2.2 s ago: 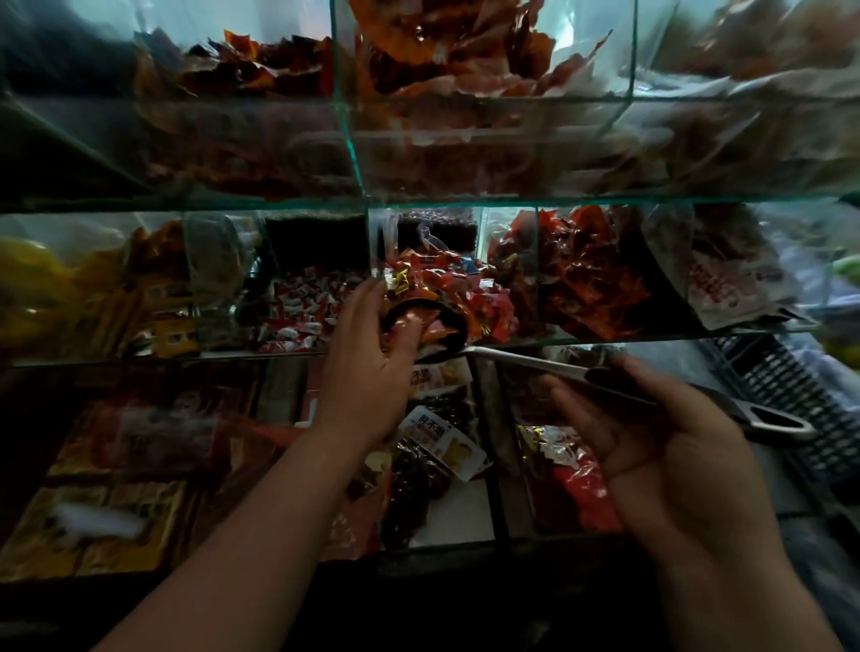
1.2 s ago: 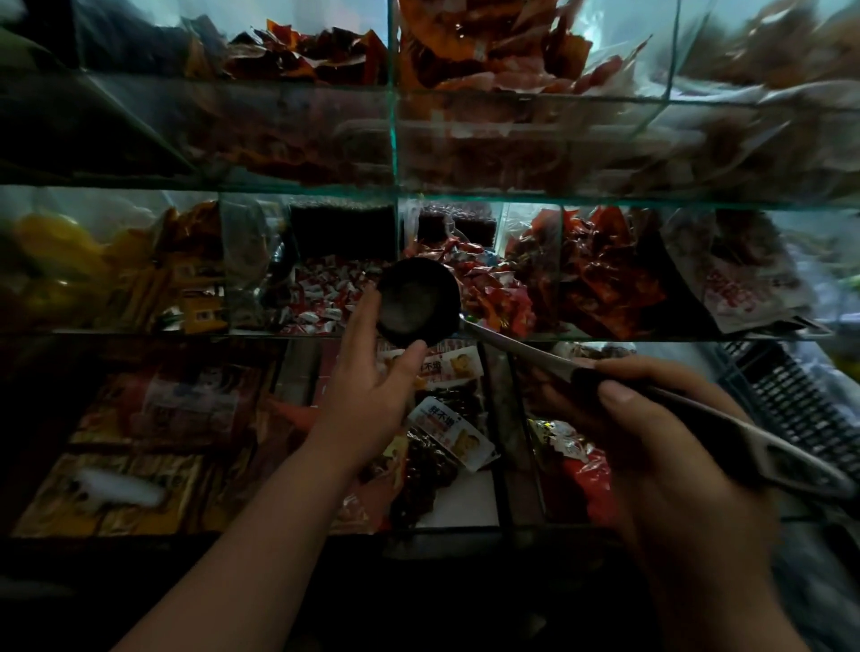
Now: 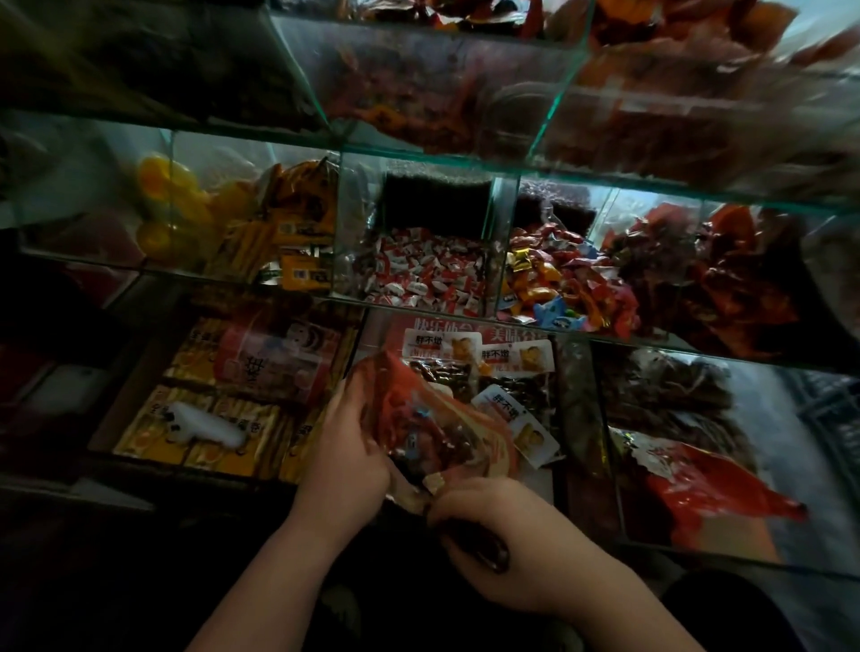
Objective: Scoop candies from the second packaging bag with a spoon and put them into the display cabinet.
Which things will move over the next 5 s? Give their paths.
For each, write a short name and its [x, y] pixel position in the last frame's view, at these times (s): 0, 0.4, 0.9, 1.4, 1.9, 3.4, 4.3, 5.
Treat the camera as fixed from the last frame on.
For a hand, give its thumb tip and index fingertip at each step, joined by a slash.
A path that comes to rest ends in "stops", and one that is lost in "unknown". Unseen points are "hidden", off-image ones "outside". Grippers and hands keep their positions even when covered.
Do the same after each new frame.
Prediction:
black ladle with steel handle: [457, 518] [447, 446] [444, 464] [446, 432] [549, 430] [670, 284] [466, 476] [413, 471]
red candy bag with gold label: [433, 433] [428, 434] [415, 434] [419, 444] [442, 445] [442, 445] [421, 438] [408, 415]
scoop of orange and blue wrapped candies: hidden hidden hidden [382, 451] [412, 418] hidden hidden hidden
left hand: [375, 447]/[381, 359] [366, 444]/[373, 362] [376, 456]/[371, 375] [375, 457]/[370, 379] [396, 423]/[390, 378] [545, 322]/[494, 284] [357, 454]/[375, 436] [342, 421]/[348, 365]
right hand: [446, 540]/[422, 525] [441, 476]/[431, 440] [445, 476]/[435, 469] [457, 423]/[454, 418] [579, 426]/[566, 423] [651, 305]/[659, 279] [461, 508]/[451, 486] [423, 482]/[382, 461]

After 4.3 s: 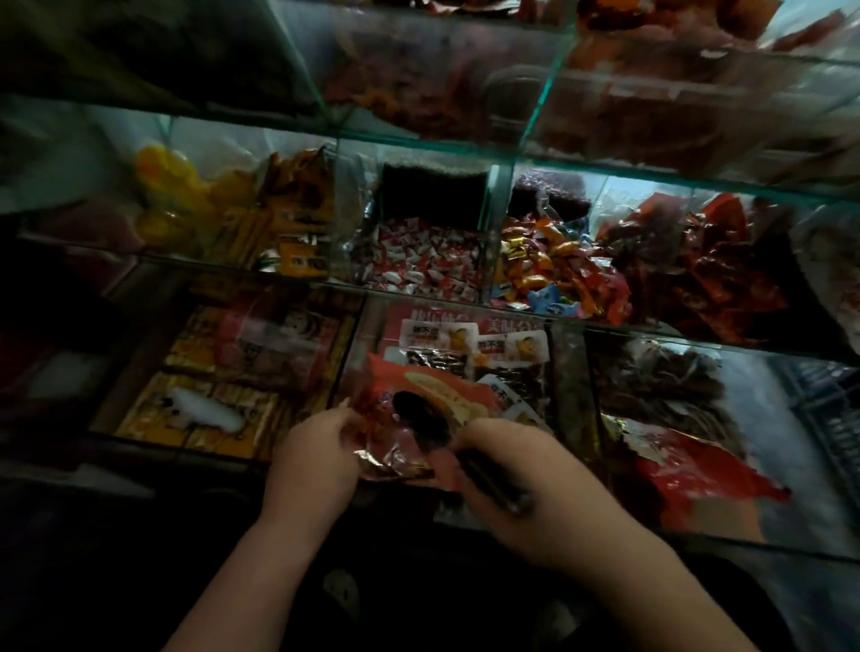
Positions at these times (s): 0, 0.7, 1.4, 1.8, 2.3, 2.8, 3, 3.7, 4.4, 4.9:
black ladle with steel handle: [460, 452] [409, 453] [424, 423] [408, 421] [407, 414] [485, 427] [513, 438] [696, 408] [668, 311] [603, 461]
red candy bag with gold label: [417, 419] [405, 398] [384, 420] [378, 413] [382, 415] [407, 419] [433, 425] stops
scoop of red wrapped candies: hidden hidden hidden hidden hidden [364, 387] [384, 398] [542, 324] hidden hidden
left hand: [354, 435]/[371, 418] [339, 403]/[346, 349] [329, 433]/[337, 368] [335, 429]/[334, 368] [336, 422]/[333, 368] [353, 403]/[348, 349] [375, 404]/[359, 359] [539, 321]/[530, 280] [514, 322]/[499, 266] [385, 433]/[383, 415]
right hand: [455, 482]/[445, 461] [418, 463]/[379, 443] [424, 428]/[414, 424] [403, 417]/[398, 431] [409, 406]/[400, 404] [505, 426]/[503, 422] [533, 436]/[527, 432] [716, 412]/[717, 402] [644, 332]/[641, 297] [559, 472]/[568, 394]

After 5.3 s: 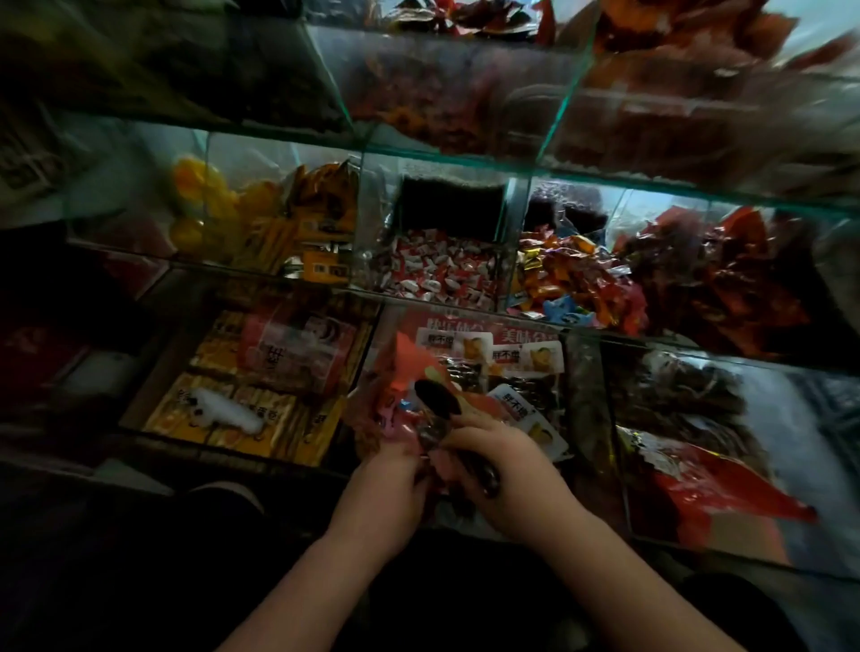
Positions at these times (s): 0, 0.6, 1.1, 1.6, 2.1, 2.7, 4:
black ladle with steel handle: [457, 437] [487, 416] [473, 423] [489, 402] [468, 420] [451, 426] [681, 417]
red candy bag with gold label: [410, 403] [475, 405] [460, 411] [479, 396] [468, 413] [450, 406] [509, 425]
scoop of gold and green wrapped candies: hidden hidden hidden hidden hidden [395, 431] [499, 363]
left hand: [438, 476]/[445, 448] [429, 459]/[428, 460] [422, 457]/[421, 457] [425, 450]/[424, 447] [409, 476]/[412, 470] [399, 467]/[408, 468] [487, 377]/[473, 348]
right hand: [453, 473]/[432, 442] [465, 452]/[457, 417] [473, 436]/[459, 425] [472, 449]/[457, 412] [461, 425]/[454, 415] [446, 424]/[441, 423] [690, 427]/[697, 407]

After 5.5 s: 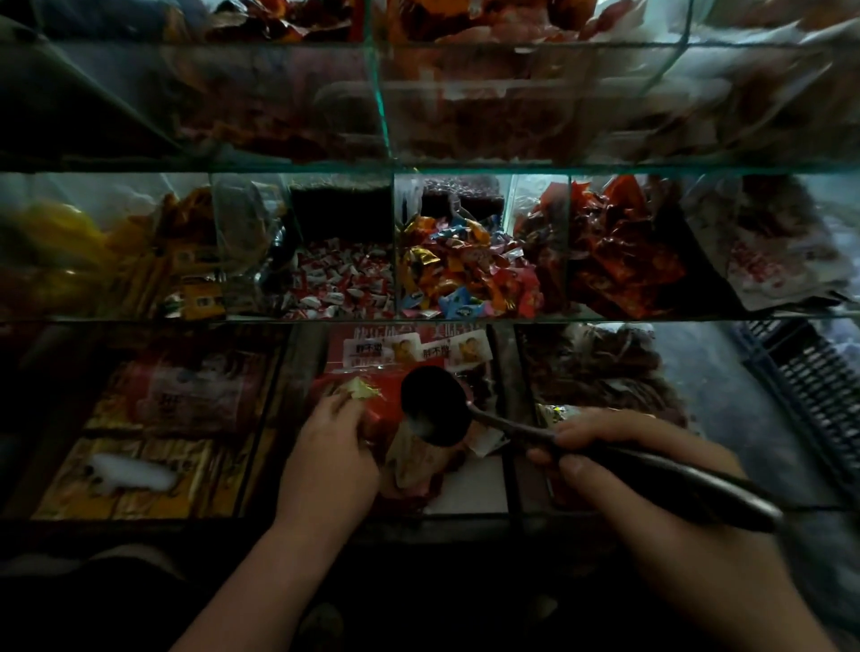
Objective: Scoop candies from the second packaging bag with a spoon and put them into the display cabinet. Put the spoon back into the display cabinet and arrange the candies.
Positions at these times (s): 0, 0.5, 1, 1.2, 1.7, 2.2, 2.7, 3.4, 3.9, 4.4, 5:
black ladle with steel handle: hidden [520, 459] [331, 437] [324, 445] [338, 454] [374, 440] [450, 408] [628, 353] [510, 249] [569, 277] [351, 311]
red candy bag with gold label: [396, 437] [366, 431] [352, 431] [348, 435] [349, 443] [363, 445] [386, 440] [406, 445] stops
scoop of pink and orange wrapped candies: hidden hidden hidden hidden hidden hidden [324, 403] [441, 323] hidden hidden hidden
left hand: [359, 440]/[374, 412] [305, 434]/[282, 420] [274, 466]/[251, 443] [269, 471]/[244, 447] [271, 481]/[247, 456] [277, 472]/[252, 449] [282, 424]/[270, 412] [444, 327]/[437, 290] [445, 281]/[431, 249] [466, 288]/[471, 286] [374, 291]/[385, 312]

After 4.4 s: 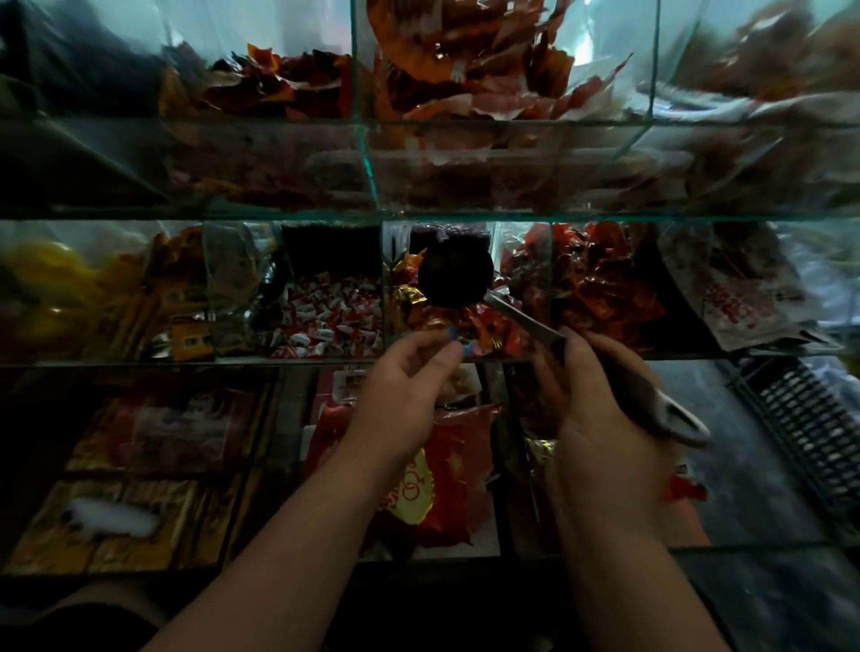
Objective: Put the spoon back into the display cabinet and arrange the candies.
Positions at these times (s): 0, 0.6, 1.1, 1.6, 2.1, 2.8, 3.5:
black ladle with steel handle: [551, 339] [341, 372] [307, 300] [336, 326] hidden hidden hidden
clear plastic lid: [497, 172] [497, 172] [497, 172] [497, 172] [497, 172] [496, 182] [471, 292]
left hand: [454, 341]/[459, 337] [365, 341]/[376, 363] [269, 343]/[279, 352] [330, 281]/[336, 285] [478, 174]/[481, 140] [491, 156]/[488, 149] [415, 354]/[392, 331]
right hand: [574, 341]/[574, 338] [399, 419]/[405, 397] [329, 311]/[336, 300] [428, 244]/[432, 230] [542, 176]/[565, 144] [542, 154]/[537, 148] [550, 336]/[550, 343]

